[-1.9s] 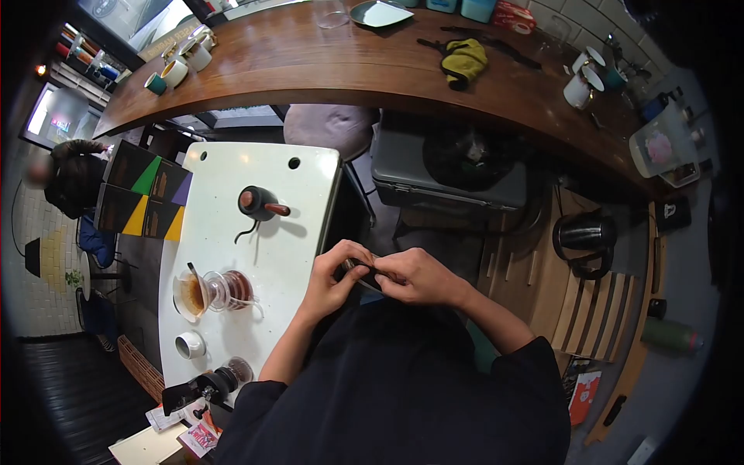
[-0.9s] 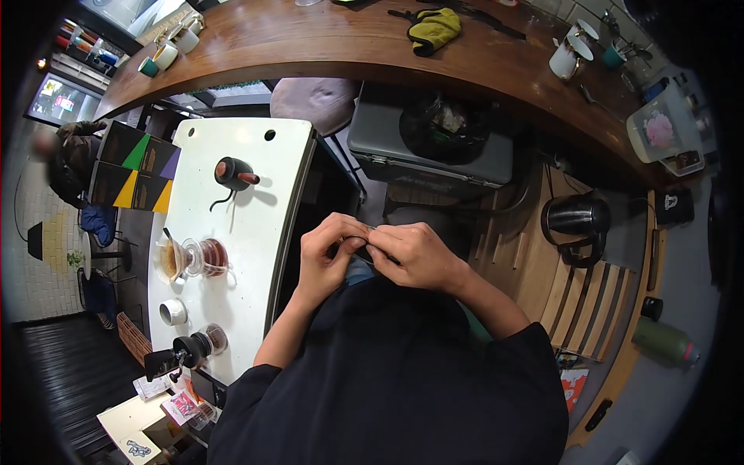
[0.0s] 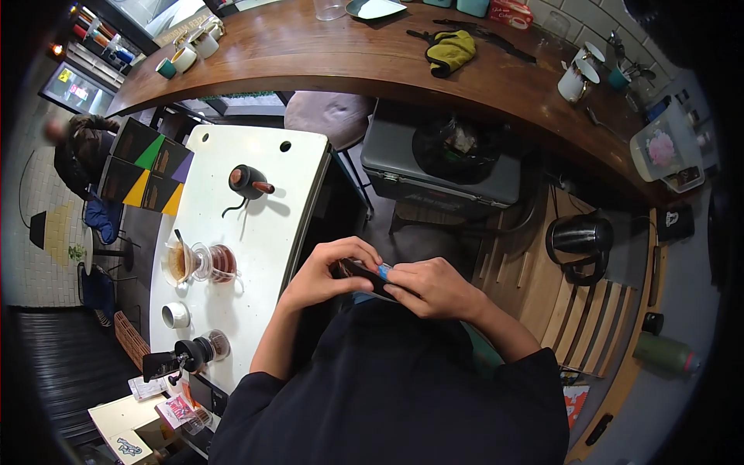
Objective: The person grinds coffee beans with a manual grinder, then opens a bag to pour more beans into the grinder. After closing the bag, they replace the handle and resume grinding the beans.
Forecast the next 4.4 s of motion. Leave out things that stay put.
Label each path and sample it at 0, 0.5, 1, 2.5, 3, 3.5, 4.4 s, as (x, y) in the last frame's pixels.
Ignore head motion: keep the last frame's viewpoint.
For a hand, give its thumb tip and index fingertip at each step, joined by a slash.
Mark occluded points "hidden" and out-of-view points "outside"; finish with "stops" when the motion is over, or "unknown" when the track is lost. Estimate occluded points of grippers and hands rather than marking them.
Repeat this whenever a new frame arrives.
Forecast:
black coffee bag with colorful label: (372, 277) (374, 286) (380, 279) (378, 272) (377, 270) (387, 280) (397, 275)
left hand: (372, 280)/(372, 268) (371, 293)/(371, 284) (374, 282)/(373, 276) (376, 279)/(376, 271) (365, 271)/(364, 257) (376, 286)/(378, 281) (389, 284)/(390, 278)
right hand: (390, 289)/(393, 283) (395, 300)/(396, 295) (407, 297)/(402, 288) (401, 289)/(393, 276) (407, 287)/(408, 280) (405, 298)/(403, 290) (416, 293)/(414, 284)

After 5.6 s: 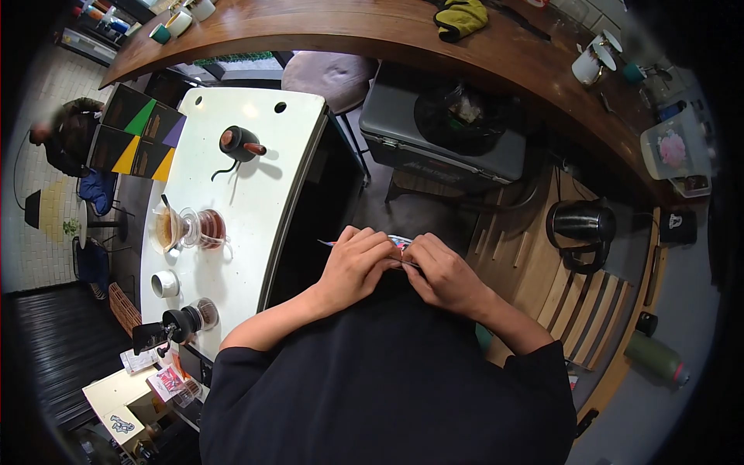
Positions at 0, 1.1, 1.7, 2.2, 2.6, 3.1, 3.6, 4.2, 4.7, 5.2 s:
black coffee bag with colorful label: (396, 249) (386, 258) (389, 258) (387, 262) (396, 271) (388, 262) (376, 273) (348, 281) (358, 273) (366, 255)
left hand: (393, 265)/(394, 257) (382, 265)/(384, 257) (379, 262)/(381, 254) (381, 268)/(381, 261) (387, 270)/(390, 263) (374, 265)/(373, 257) (370, 274)/(367, 274) (346, 283)/(339, 276) (349, 271)/(351, 265) (358, 259)/(355, 250)
right hand: (410, 268)/(409, 257) (402, 265)/(400, 256) (404, 268)/(405, 259) (398, 266)/(400, 259) (403, 271)/(406, 263) (406, 264)/(409, 257) (388, 274)/(389, 270) (366, 278)/(363, 275) (370, 272)/(367, 266) (384, 260)/(380, 251)

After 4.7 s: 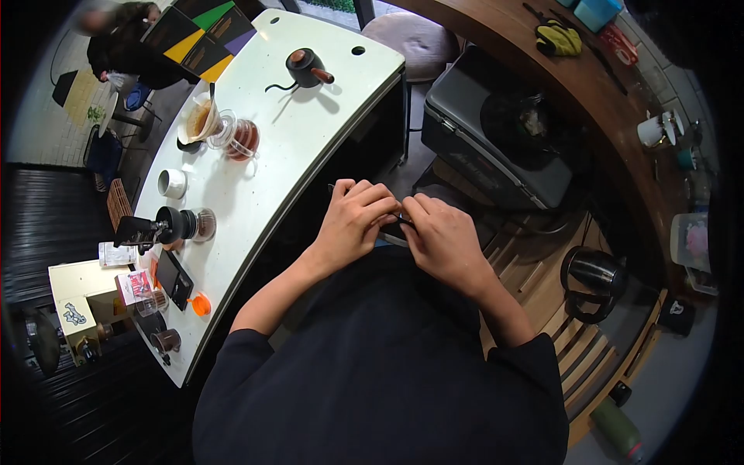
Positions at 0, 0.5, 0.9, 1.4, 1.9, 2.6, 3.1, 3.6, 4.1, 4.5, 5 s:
black coffee bag with colorful label: (398, 222) (417, 204) (413, 196) (406, 190) (398, 176) (420, 163) (410, 172) (349, 183) (240, 197) (212, 193) (192, 193)
left hand: (388, 217)/(393, 211) (404, 207)/(405, 196) (395, 194)/(400, 183) (393, 193)/(397, 184) (293, 18)/(295, 13) (402, 135)/(401, 109) (394, 170)/(389, 168) (348, 175)/(347, 172) (256, 194)/(251, 186) (233, 198)/(226, 189) (203, 195)/(193, 189)
right hand: (410, 225)/(411, 217) (431, 217)/(431, 206) (428, 213)/(428, 198) (415, 212)/(415, 208) (410, 202)/(412, 202) (430, 195)/(441, 203) (422, 205)/(428, 207) (373, 209)/(380, 207) (275, 209)/(271, 202) (247, 205)/(240, 199) (239, 210)/(236, 197)

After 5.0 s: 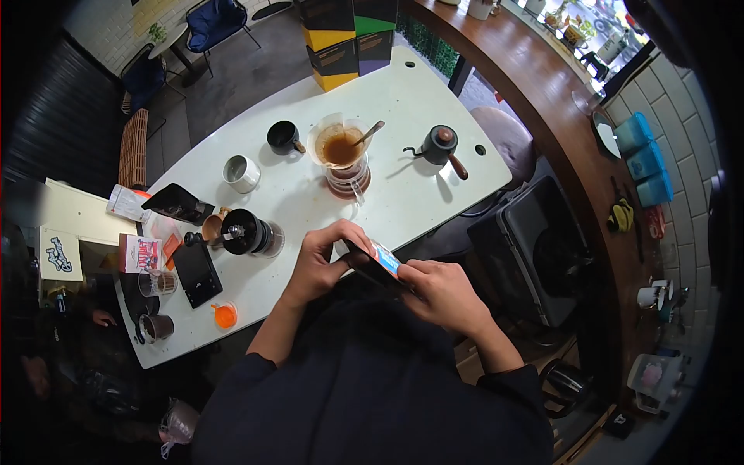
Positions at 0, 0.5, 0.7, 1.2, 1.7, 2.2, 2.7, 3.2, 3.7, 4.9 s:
black coffee bag with colorful label: (377, 265) (352, 262) (351, 262) (323, 252) (207, 122) (181, 140) (195, 176) stops
left hand: (367, 261)/(365, 254) (335, 250)/(328, 241) (333, 246)/(327, 239) (271, 226)/(267, 200) (186, 263)/(186, 253) (163, 279)/(185, 285) (167, 275)/(182, 283) (249, 268)/(222, 250) (280, 251)/(252, 229) (287, 246)/(241, 231)
right hand: (403, 293)/(403, 279) (380, 283)/(383, 277) (378, 285)/(381, 279) (370, 279)/(370, 274) (198, 85)/(198, 83) (173, 125)/(173, 123) (196, 166)/(197, 161) (183, 193)/(182, 185) (242, 239)/(235, 211) (198, 226)/(199, 225)

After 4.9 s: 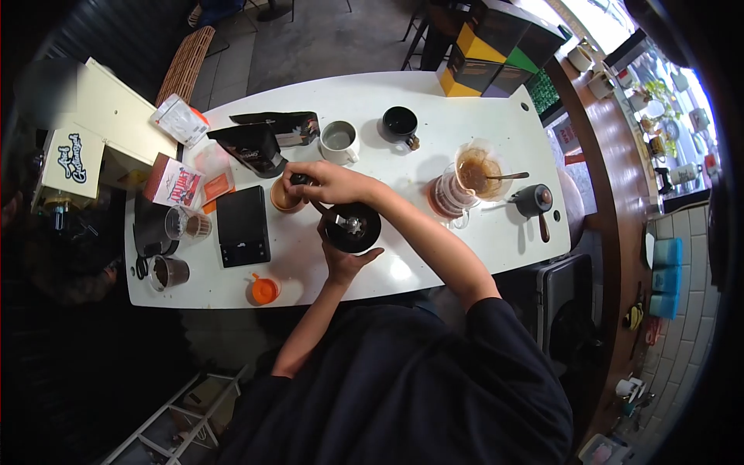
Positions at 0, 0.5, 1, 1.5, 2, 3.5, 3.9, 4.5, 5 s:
black manual coffee grinder with crank and glass jar: (351, 227) (358, 225) (360, 231) (357, 232) (385, 266) (468, 444) (455, 460) (420, 448) (437, 440)
left hand: (383, 247)/(335, 212) (381, 235)/(353, 208) (373, 235)/(355, 209) (377, 247)/(350, 211) (400, 288)/(394, 254) (435, 430)/(460, 420) (415, 446)/(439, 445) (396, 432)/(427, 424) (406, 442)/(451, 425)
right hand: (293, 192)/(293, 190) (353, 162)/(349, 165) (355, 214)/(363, 179) (384, 255)/(365, 198) (408, 296)/(419, 243) outside outside (466, 424)/(471, 419) (493, 414)/(493, 413)

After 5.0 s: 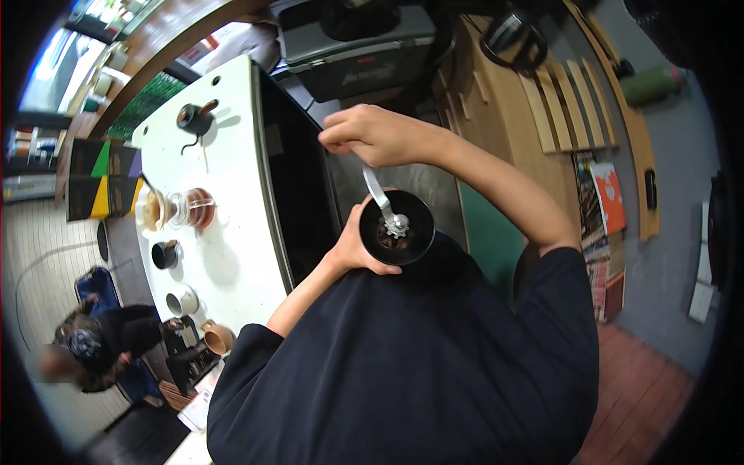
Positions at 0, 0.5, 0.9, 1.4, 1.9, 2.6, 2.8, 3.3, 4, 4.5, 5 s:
black manual coffee grinder with crank and glass jar: (396, 228) (416, 222) (497, 219) (540, 148) (504, 80) (504, 61) (526, 71) (497, 85) (493, 69) (513, 67) (500, 91)
left hand: (399, 271)/(397, 193) (417, 265)/(418, 185) (485, 259)/(497, 190) (540, 139)/(550, 138) (481, 97)/(518, 79) (495, 70)/(507, 75) (508, 95)/(517, 87) (484, 92)/(504, 85) (479, 74)/(495, 84) (484, 106)/(500, 89) (475, 113)/(491, 99)
right hand: (349, 147)/(347, 148) (382, 130)/(375, 131) (544, 171)/(540, 167) (587, 165)/(585, 164) (568, 106)/(563, 99) (553, 111)/(551, 87) (496, 82)/(487, 65) (523, 39)/(507, 25) (532, 120)/(532, 116) (440, 40)/(435, 27) (444, 5)/(430, 2)

